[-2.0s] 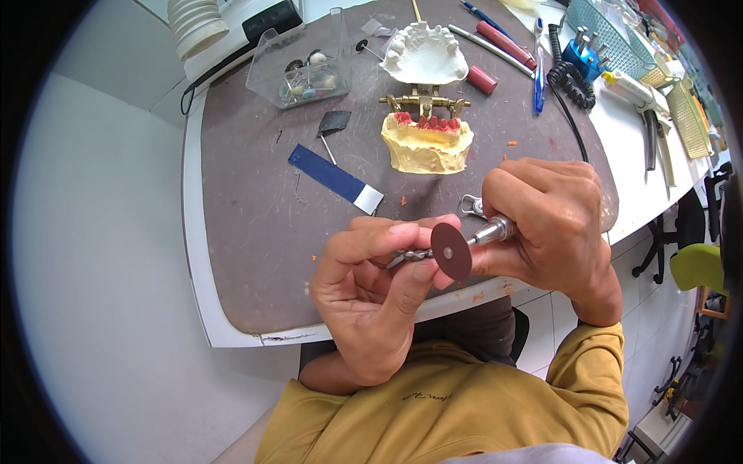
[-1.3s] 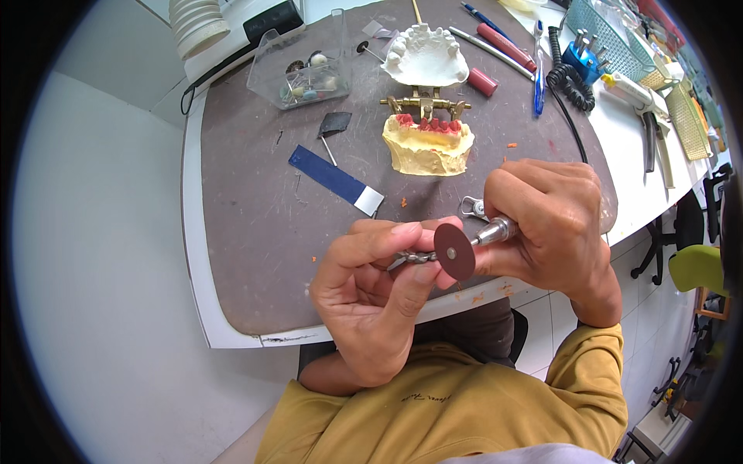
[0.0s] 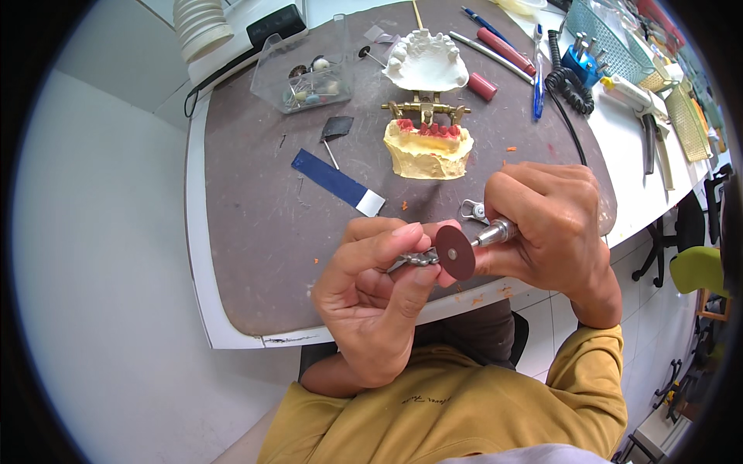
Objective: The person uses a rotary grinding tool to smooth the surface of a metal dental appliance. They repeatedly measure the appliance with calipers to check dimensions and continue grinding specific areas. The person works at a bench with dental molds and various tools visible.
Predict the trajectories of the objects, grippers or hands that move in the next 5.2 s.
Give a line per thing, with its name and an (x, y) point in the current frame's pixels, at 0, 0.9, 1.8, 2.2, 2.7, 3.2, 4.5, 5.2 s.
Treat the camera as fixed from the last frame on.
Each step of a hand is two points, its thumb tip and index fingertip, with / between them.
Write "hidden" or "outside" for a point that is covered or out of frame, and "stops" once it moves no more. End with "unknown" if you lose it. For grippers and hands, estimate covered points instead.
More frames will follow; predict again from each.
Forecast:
metal dental bridge: (417, 259) (415, 249) (404, 235) (401, 237) (402, 232) (399, 233) (355, 248) (353, 240)
rotary grinding handpiece with disc: hidden (529, 213) (568, 99) (557, 98) (556, 132) stops
metal dental caliper: (478, 213) (478, 213) (478, 213) (478, 213) (478, 213) (530, 219) (448, 322) (431, 324)
left hand: (430, 279)/(403, 225) (419, 263)/(394, 225) (399, 251)/(380, 199) (393, 250)/(380, 206) (396, 249)/(381, 194) (391, 247)/(379, 196) (335, 254)/(338, 227) (338, 249)/(342, 225)

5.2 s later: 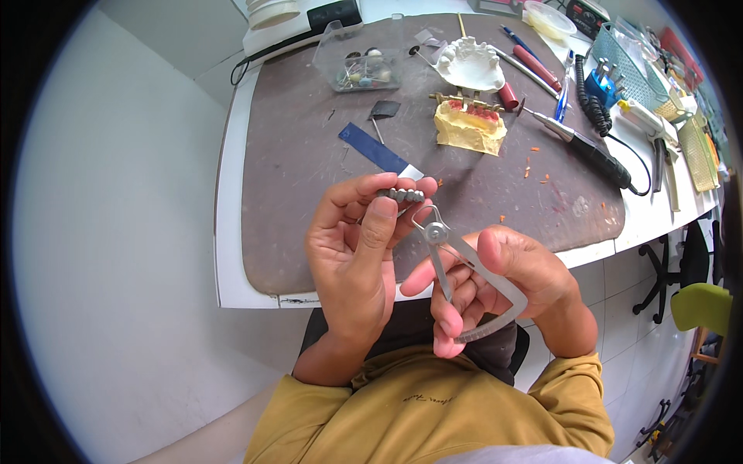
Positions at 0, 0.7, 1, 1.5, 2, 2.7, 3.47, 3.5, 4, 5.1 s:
metal dental bridge: (401, 195) (404, 199) (408, 202) (410, 204) (410, 205) (401, 200) (391, 189) (391, 188) (385, 192) (387, 186)
metal dental caliper: (467, 276) (489, 236) (483, 226) (468, 222) (469, 222) (470, 221) (463, 229) stops
left hand: (386, 201)/(392, 181) (387, 202)/(393, 182) (393, 206)/(399, 186) (395, 208)/(399, 184) (393, 214)/(402, 186) (395, 210)/(389, 185) (396, 208)/(374, 171) (395, 208)/(374, 170) (388, 206)/(370, 175) (398, 204)/(375, 168)
right hand: (488, 221)/(412, 289) (469, 273)/(481, 244) (463, 264)/(493, 240) (455, 248)/(478, 236) (456, 250)/(481, 234) (466, 212)/(454, 240) (453, 209)/(445, 238) (453, 208)/(443, 237) (449, 213)/(439, 241) (448, 210)/(450, 245)

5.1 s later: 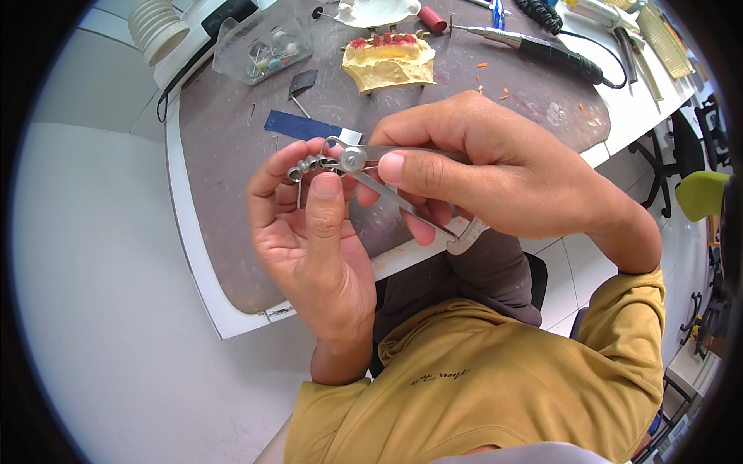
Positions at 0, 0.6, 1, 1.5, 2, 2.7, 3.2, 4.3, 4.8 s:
metal dental bridge: (310, 165) (311, 177) (311, 175) (306, 168) (311, 179) (317, 180) (311, 183) (312, 178) (351, 189)
rotary grinding handpiece with disc: (526, 44) (526, 44) (526, 44) (526, 44) (526, 44) (526, 44) (526, 44) (536, 38) (479, 142)
metal dental caliper: (402, 183) (403, 184) (401, 187) (400, 184) (394, 185) (410, 181) (490, 128) (495, 98) hidden
left hand: (327, 180)/(291, 150) (324, 190)/(294, 166) (325, 188)/(292, 160) (320, 181)/(286, 153) (318, 193)/(286, 173) (325, 191)/(296, 168) (319, 193)/(290, 163) (300, 198)/(288, 168) (326, 216)/(319, 184)
right hand: (383, 167)/(404, 204) (396, 168)/(412, 202) (394, 173)/(417, 206) (385, 165)/(406, 203) (398, 177)/(403, 205) (417, 176)/(419, 200) (505, 130)/(502, 125) (543, 54)/(515, 26) (405, 205)/(470, 137)

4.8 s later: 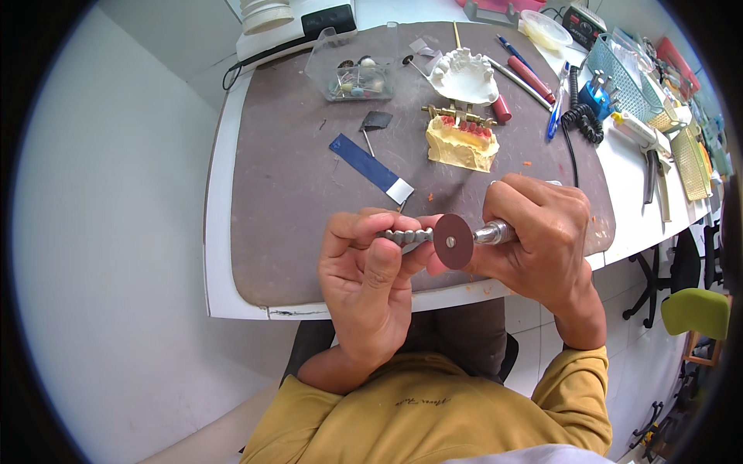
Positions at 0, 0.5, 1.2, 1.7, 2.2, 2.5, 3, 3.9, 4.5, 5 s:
left hand: (380, 251)/(380, 222) (383, 260)/(385, 229) (391, 265)/(389, 232) (393, 268)/(390, 230) (393, 268)/(389, 230) (390, 267)/(387, 225) (387, 264)/(385, 223) (392, 268)/(389, 225) (392, 268)/(389, 226) (386, 261)/(385, 229)

